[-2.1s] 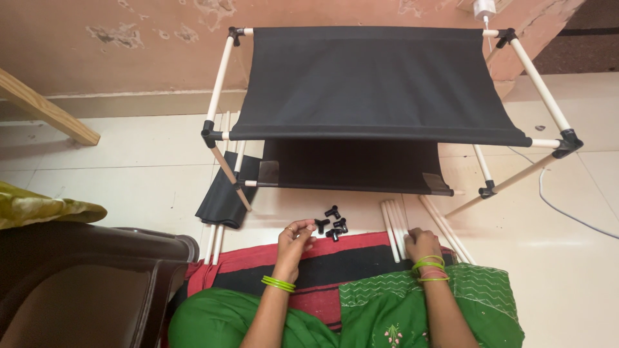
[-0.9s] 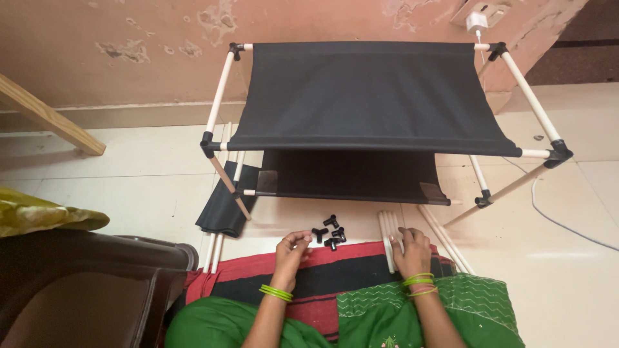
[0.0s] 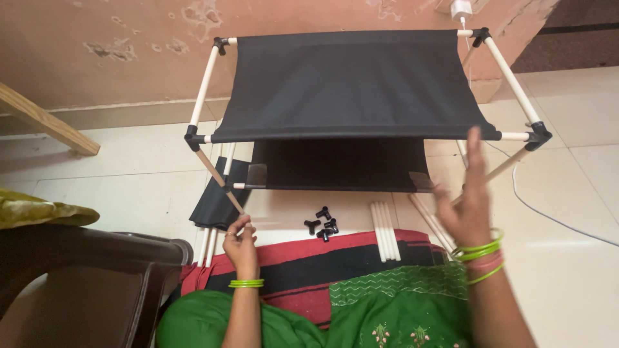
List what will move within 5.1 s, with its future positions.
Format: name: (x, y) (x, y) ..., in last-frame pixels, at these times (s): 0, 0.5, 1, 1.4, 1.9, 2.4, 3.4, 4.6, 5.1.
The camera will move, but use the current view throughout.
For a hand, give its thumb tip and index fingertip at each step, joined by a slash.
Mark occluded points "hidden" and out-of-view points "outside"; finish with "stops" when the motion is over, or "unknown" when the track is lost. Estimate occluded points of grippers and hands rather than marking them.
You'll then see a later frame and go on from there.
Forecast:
left hand: (248, 224)/(247, 218) (217, 187)/(191, 169) (217, 182)/(212, 171) (216, 186)/(214, 176) stops
right hand: (436, 179)/(474, 136) (527, 142)/(518, 125) (522, 139)/(517, 117) (522, 136)/(512, 127) (515, 137)/(518, 137) (514, 138)/(512, 132) (514, 143)/(510, 134) (510, 144)/(500, 128) (508, 140)/(507, 131)

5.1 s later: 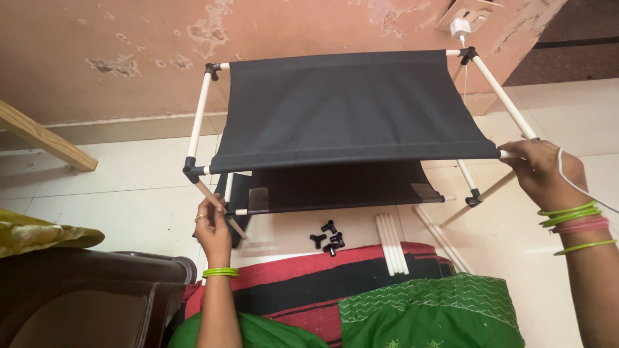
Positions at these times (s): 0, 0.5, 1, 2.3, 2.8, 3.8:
long white rod: (354, 158) (354, 157) (355, 157) (358, 158) (359, 159) (327, 166)
black fabric shelf sheet: (345, 107) (345, 107) (345, 107) (345, 107) (345, 107) (324, 109)
right hand: (507, 159)/(505, 151) (520, 155)/(506, 146) (527, 159)/(508, 140) (524, 161)/(509, 141) (514, 158)/(508, 143) (394, 168)/(387, 150)

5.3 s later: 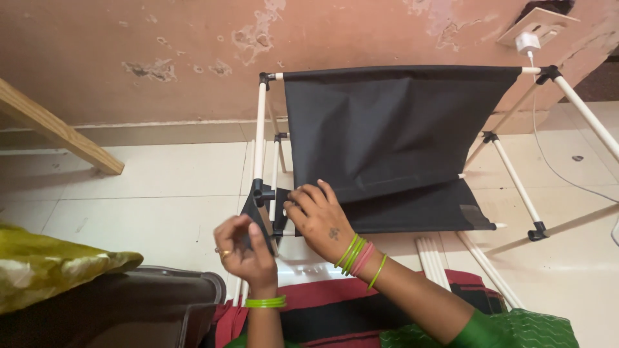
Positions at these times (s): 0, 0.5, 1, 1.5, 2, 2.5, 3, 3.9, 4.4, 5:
long white rod: (379, 194) (378, 193) (378, 190) (365, 194) (321, 203) (276, 242) (258, 250) (244, 344) (182, 302) (161, 199)
black fabric shelf sheet: (385, 135) (385, 134) (385, 133) (386, 133) (386, 130) (391, 128) (388, 126) (382, 123) stops
left hand: (254, 224)/(247, 216) (290, 221)/(286, 206) (292, 220)/(287, 209) (280, 221)/(274, 213) (223, 241)/(218, 237) (147, 330)/(141, 321) (289, 239)/(282, 224) (188, 341)/(175, 328) (223, 340)/(218, 307) (216, 255)/(198, 240)
right hand: (297, 217)/(288, 203) (298, 226)/(291, 202) (319, 218)/(308, 198) (330, 211)/(320, 194) (339, 202)/(333, 191) (351, 199)/(347, 188) (347, 200)/(343, 188) (351, 238)/(348, 220) (336, 347)/(330, 328) (390, 313)/(386, 297)

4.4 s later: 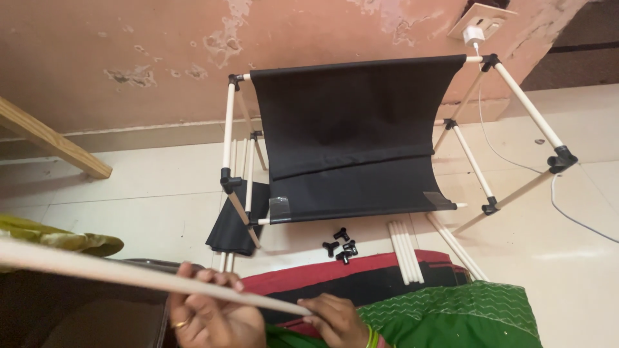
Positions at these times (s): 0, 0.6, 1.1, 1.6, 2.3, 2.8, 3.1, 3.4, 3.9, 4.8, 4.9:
white pipe rack with black connectors: (353, 184) (353, 184) (353, 184) (353, 184) (353, 184) (353, 184) (353, 184) (353, 184) (362, 181) stops
long white rod: (164, 282) (145, 190) (214, 221) (223, 218) (232, 208) stops
left hand: (195, 302)/(193, 277) (192, 234)/(175, 222) (217, 227)/(211, 217) (223, 236)/(220, 221) (214, 221)/(213, 211) (294, 247)/(299, 231) (397, 257)/(408, 238) (444, 238)/(456, 212) (470, 219)/(477, 212) (490, 213)/(491, 205) (493, 213)/(491, 206)
right hand: (308, 318)/(302, 300) (361, 288)/(357, 274) (372, 278)/(370, 273) (373, 280)/(370, 275) (370, 283)/(366, 278) (420, 247)/(416, 241) (516, 223)/(519, 217) (517, 218)/(510, 211) (496, 212)/(497, 209) stops

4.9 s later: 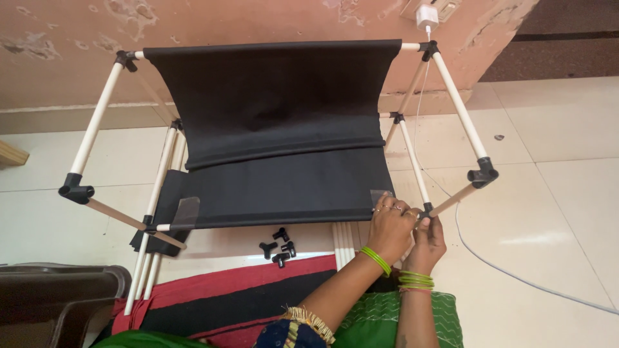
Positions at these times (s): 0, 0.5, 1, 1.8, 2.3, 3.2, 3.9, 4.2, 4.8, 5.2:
white pipe rack with black connectors: (286, 179) (287, 179) (284, 177) (271, 170) stops
left hand: (417, 220)/(417, 211) (407, 223)/(413, 211) (286, 221)/(290, 208) (90, 203)/(38, 185) (94, 202)/(70, 183) (96, 201)/(73, 182) (97, 199)/(76, 180) (98, 199)/(78, 178) stops
right hand: (425, 219)/(428, 210) (431, 221)/(438, 214) (374, 220)/(374, 215) (406, 63)/(410, 41) (413, 64)/(408, 55) (409, 61)/(404, 59) (409, 65)/(404, 61) stops

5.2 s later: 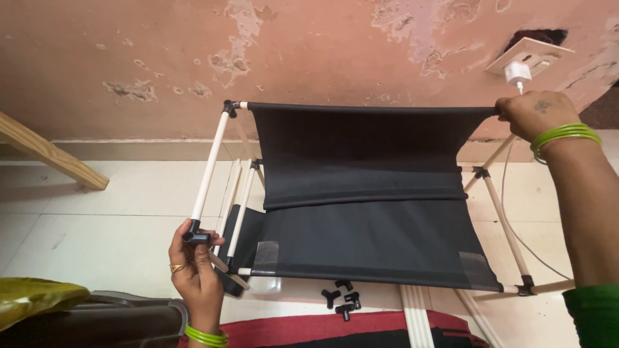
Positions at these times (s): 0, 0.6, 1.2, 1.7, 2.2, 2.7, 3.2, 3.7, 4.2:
white pipe rack with black connectors: (366, 227) (365, 228) (362, 225) (362, 229) (363, 228) (358, 233) (348, 230) (338, 223) (334, 226)
black fabric shelf sheet: (361, 156) (360, 156) (355, 157) (354, 161) (359, 165) (364, 167) (350, 165) (363, 165) (364, 174)
long white rod: (370, 107) (369, 108) (366, 113) (367, 119) (373, 126) (382, 115) (387, 119) (399, 121) (394, 129)
left hand: (204, 243)/(190, 221) (205, 242)/(191, 220) (208, 241)/(194, 219) (206, 241)/(194, 218) (206, 240)/(193, 217) (210, 240)/(196, 218) (220, 243)/(210, 219) stops
right hand: (517, 117)/(505, 113) (517, 122)/(499, 111) (487, 128)/(488, 129) (480, 138)/(480, 129) (472, 152)/(479, 146) (491, 129)/(513, 128) (349, 110)/(351, 98) (271, 109)/(272, 107) (286, 118)/(285, 110)

